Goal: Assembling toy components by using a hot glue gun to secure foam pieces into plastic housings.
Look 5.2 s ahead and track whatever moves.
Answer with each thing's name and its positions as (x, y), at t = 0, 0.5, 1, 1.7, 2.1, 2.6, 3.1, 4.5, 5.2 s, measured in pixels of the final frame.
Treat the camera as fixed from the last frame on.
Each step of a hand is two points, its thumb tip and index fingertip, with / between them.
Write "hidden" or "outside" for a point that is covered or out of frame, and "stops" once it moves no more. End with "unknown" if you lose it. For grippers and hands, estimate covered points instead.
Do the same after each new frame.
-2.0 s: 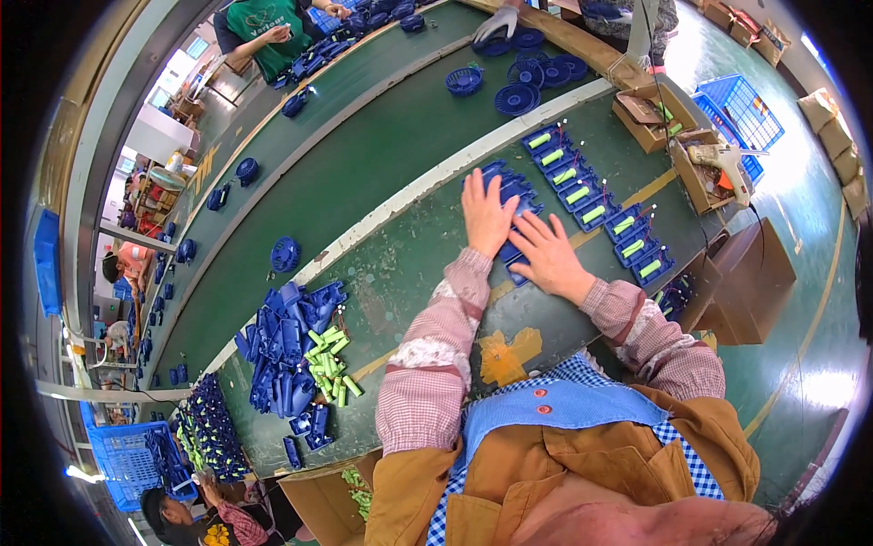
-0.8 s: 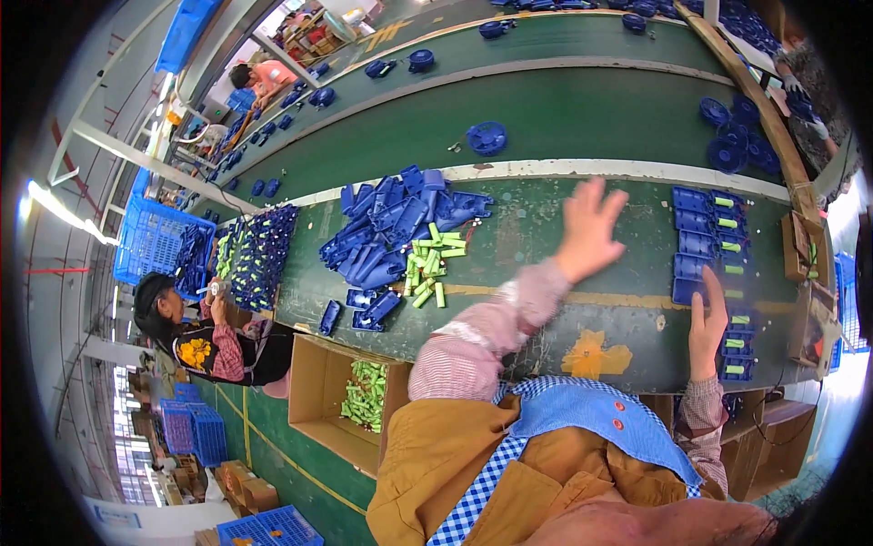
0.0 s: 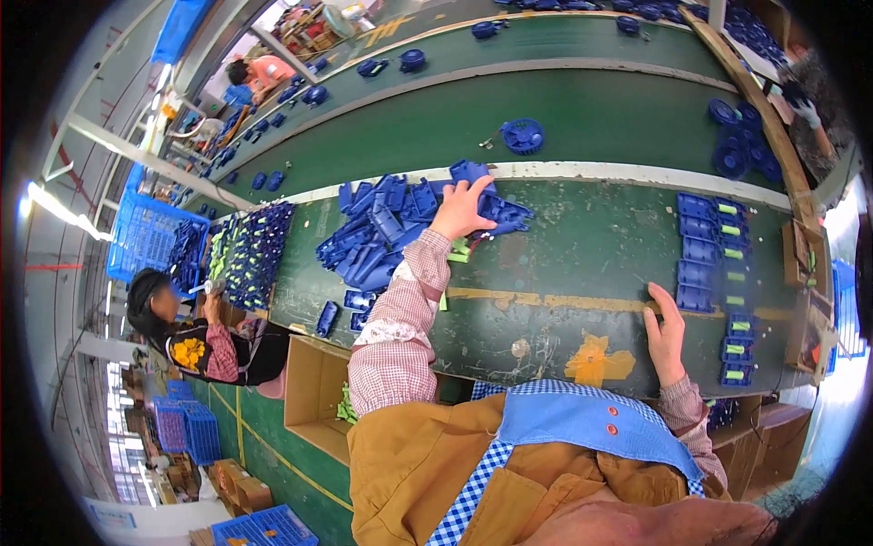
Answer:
blue plastic housing: hidden (610, 285) (631, 281) (631, 281) (626, 292) (684, 323) stops
blue plastic housing: hidden hidden (618, 319) (613, 314) (614, 315) (680, 347) (690, 343) stops
blue plastic housing: hidden (601, 233) (562, 234) (568, 258) (573, 232) (623, 328) (669, 368) hidden hidden
blue plastic housing: hidden hidden (545, 199) (554, 216) (554, 216) (554, 216) (554, 216) (541, 227) (542, 182)
blue plastic housing: hidden hidden (557, 274) (557, 274) (557, 274) (557, 274) (557, 274) (562, 275) (585, 249)
left hand: (491, 230)/(491, 181) (603, 257)/(597, 221) (552, 240)/(537, 195) (542, 256)/(568, 239) (553, 236)/(551, 225) (599, 325)/(600, 314) (649, 373)/(653, 353) (524, 224)/(540, 210) (542, 193)/(542, 181)
right hand: (648, 313)/(652, 290) (619, 310)/(620, 279) (629, 334)/(628, 311) (619, 331)/(628, 306) (619, 321)/(627, 304) (684, 345)/(692, 328) (667, 370)/(680, 347) (588, 295)/(578, 282) (566, 276)/(571, 267)

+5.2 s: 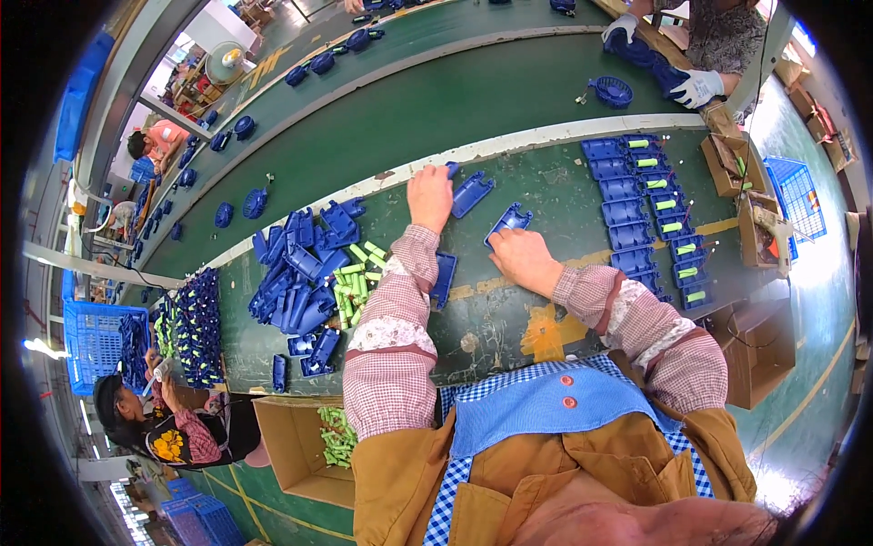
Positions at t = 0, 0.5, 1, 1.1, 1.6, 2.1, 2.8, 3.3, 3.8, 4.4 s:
blue plastic housing: (447, 172) (462, 185) (435, 198) (429, 200) (426, 219) (454, 267) (466, 264) (459, 193) (493, 185) (555, 148)
blue plastic housing: (471, 194) (471, 194) (471, 194) (471, 194) (471, 194) (471, 194) (482, 211) (509, 225) (528, 228) (574, 194)
blue plastic housing: (507, 225) (502, 217) (500, 222) (500, 222) (500, 222) (500, 222) (497, 227) (520, 241) (536, 248) (570, 217)
blue plastic housing: (443, 278) (443, 278) (441, 278) (442, 277) (465, 284) (486, 270) (485, 280) (472, 211) (509, 208) (562, 172)
left hand: (451, 183)/(448, 171) (451, 197)/(454, 185) (424, 219)/(437, 210) (424, 222)/(433, 213) (436, 231)/(429, 223) (459, 267)/(445, 261) (470, 282)/(464, 272) (456, 212)/(452, 205) (528, 228)/(497, 190) (564, 204)/(555, 164)
right hand: (496, 257)/(499, 247) (495, 252)/(487, 240) (475, 290)/(455, 281) (470, 291)/(456, 284) (486, 297)/(483, 291) (489, 284)/(485, 278) (502, 223)/(484, 211) (534, 256)/(519, 236) (577, 317)/(573, 297) (579, 307)/(580, 280)

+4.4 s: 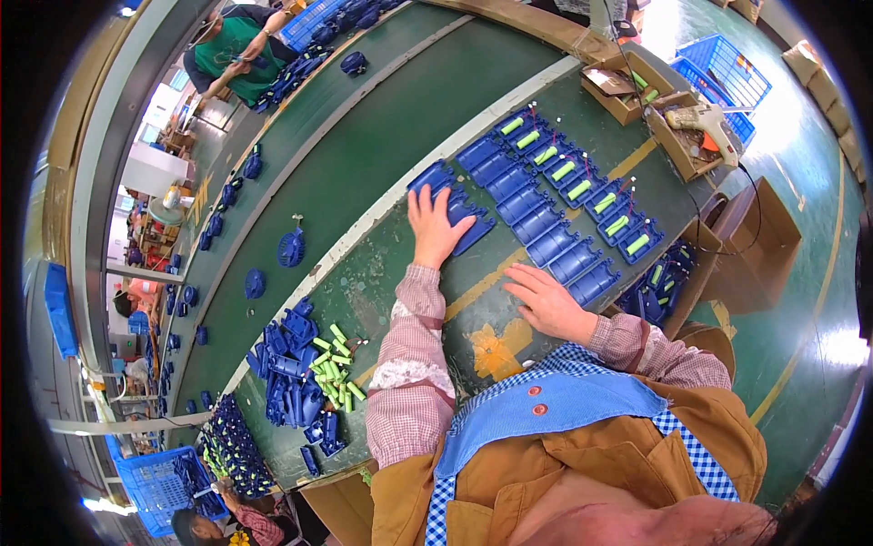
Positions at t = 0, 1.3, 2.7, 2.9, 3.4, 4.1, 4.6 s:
blue plastic housing: hidden hidden (449, 281) (449, 281) (449, 281) (451, 281) (508, 325)
blue plastic housing: hidden (344, 275) (403, 235) (419, 256) (419, 256) (434, 260) (494, 299)
blue plastic housing: hidden hidden (374, 298) (373, 290) (373, 275) (406, 247) (476, 277)
left hand: (470, 222)/(444, 191) (357, 282)/(331, 267) (407, 250)/(392, 244) (394, 277)/(376, 267) (367, 280)/(356, 272) (445, 282)/(427, 255) (496, 321)/(491, 300)
right hand: (521, 312)/(507, 289) (542, 287)/(525, 273) (534, 296)/(520, 279) (535, 295)/(520, 278) (534, 295)/(521, 278) (531, 297)/(518, 280) (545, 290)/(533, 274)

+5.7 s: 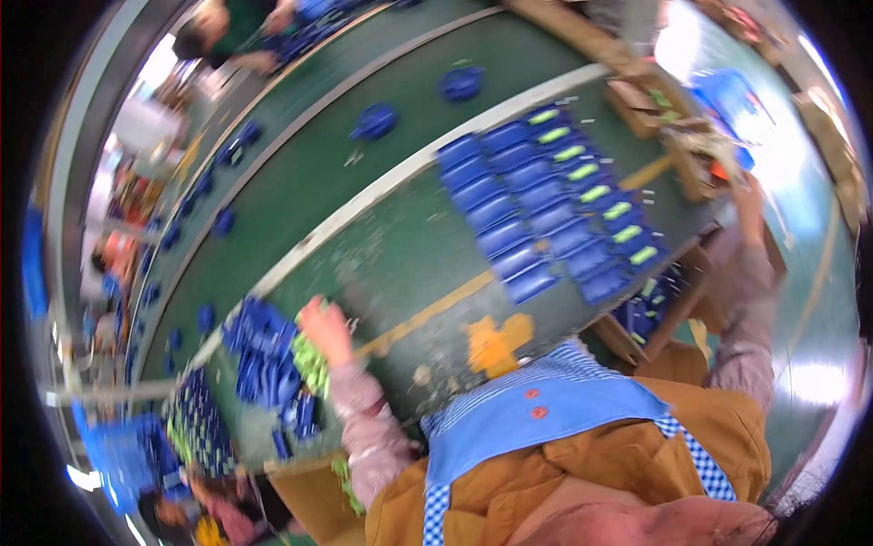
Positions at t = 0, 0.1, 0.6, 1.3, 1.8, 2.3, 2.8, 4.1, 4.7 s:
white hot glue gun: (712, 147) (718, 150) (717, 149) hidden hidden (723, 142) (561, 109) (541, 100) (544, 97)
green cylinder with wire: hidden hidden (317, 303) (362, 290) (363, 288) (405, 255) (441, 182) (503, 133) (514, 137)
left hand: (331, 310)/(320, 299) (323, 312)/(315, 301) (313, 300)/(309, 293) (361, 297)/(356, 295) (370, 298)/(363, 302) (403, 263)/(402, 254) (444, 187)/(439, 183) (504, 142)/(495, 135) (510, 146)/(506, 139)
right hand: (732, 180)/(738, 169) (724, 179)/(730, 168) (729, 173)/(735, 162) (573, 102)/(574, 95) (668, 118)/(669, 115) (722, 167)/(708, 140) (596, 165)/(577, 143) (572, 170)/(563, 153) (570, 170)/(567, 153)

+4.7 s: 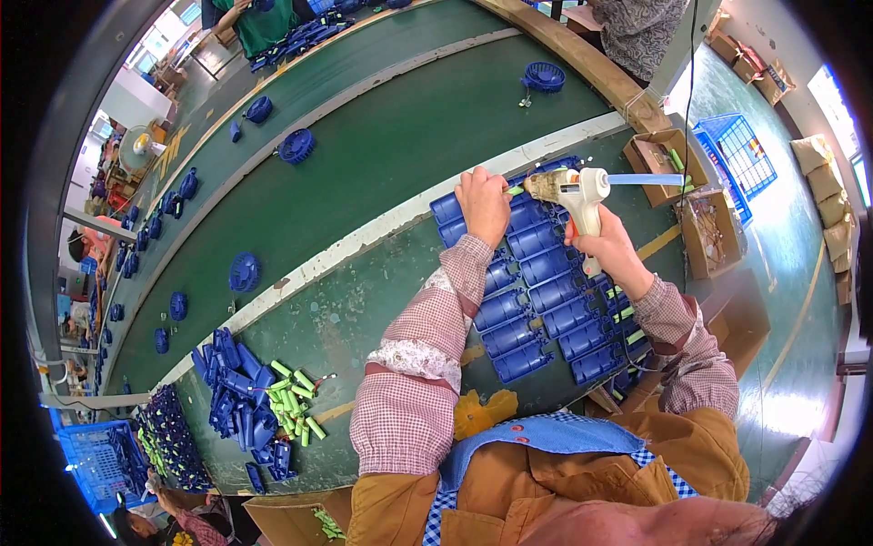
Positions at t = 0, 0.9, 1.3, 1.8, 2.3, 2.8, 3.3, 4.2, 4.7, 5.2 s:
white hot glue gun: (576, 192) (584, 190) (605, 205) (582, 226) (583, 221) (590, 227) (587, 231) (591, 228) (589, 229) (582, 253)
green cylinder with wire: hidden hidden (276, 351) (361, 303) (475, 230) (518, 216) stops
green cylinder with wire: hidden hidden hidden hidden hidden hidden hidden (299, 369) (395, 301) (492, 243)
left hand: (506, 199)/(504, 191) (278, 363)/(275, 359) (279, 345)/(275, 336) (361, 310)/(349, 302) (472, 238)/(468, 231) (513, 223)/(509, 215) (509, 227)/(505, 215) (303, 365)/(294, 351) (388, 310)/(379, 309) (488, 253)/(483, 246)
right hand: (573, 243)/(572, 223) (592, 239)/(577, 216) (607, 252)/(592, 228) (587, 279)/(575, 255) (584, 273)/(576, 249) (592, 281)/(583, 251) (584, 281)/(584, 263) (595, 282)/(585, 257) (589, 285)/(580, 256) (589, 306)/(578, 277)

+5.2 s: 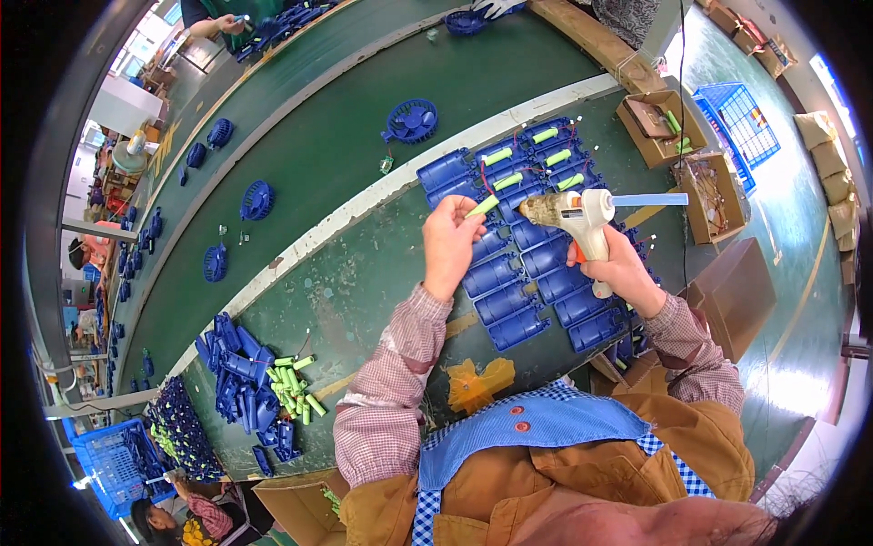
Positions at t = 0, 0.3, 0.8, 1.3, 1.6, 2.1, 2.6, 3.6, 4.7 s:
white hot glue gun: (577, 214) (593, 213) (594, 210) (596, 220) (597, 217) (609, 217) (599, 232) (609, 248) (611, 245)
green cylinder with wire: (483, 206) (513, 201) (525, 202) stops
green cylinder with wire: hidden hidden hidden hidden hidden hidden (341, 287) (536, 226) (537, 227)
left hand: (480, 217)/(476, 210) (511, 211)/(502, 201) (516, 209)/(512, 204) (510, 210)/(505, 200) (438, 251)/(434, 240) (309, 357)/(305, 346) (351, 294)/(339, 284) (529, 237)/(525, 228) (372, 298)/(369, 290)
right hand: (586, 269)/(574, 240) (596, 266)/(589, 239) (594, 266)/(588, 239) (594, 273)/(591, 250) (602, 272)/(590, 246) (612, 274)/(597, 236) (603, 289)/(590, 248) (609, 305)/(603, 272) (615, 296)/(603, 265)

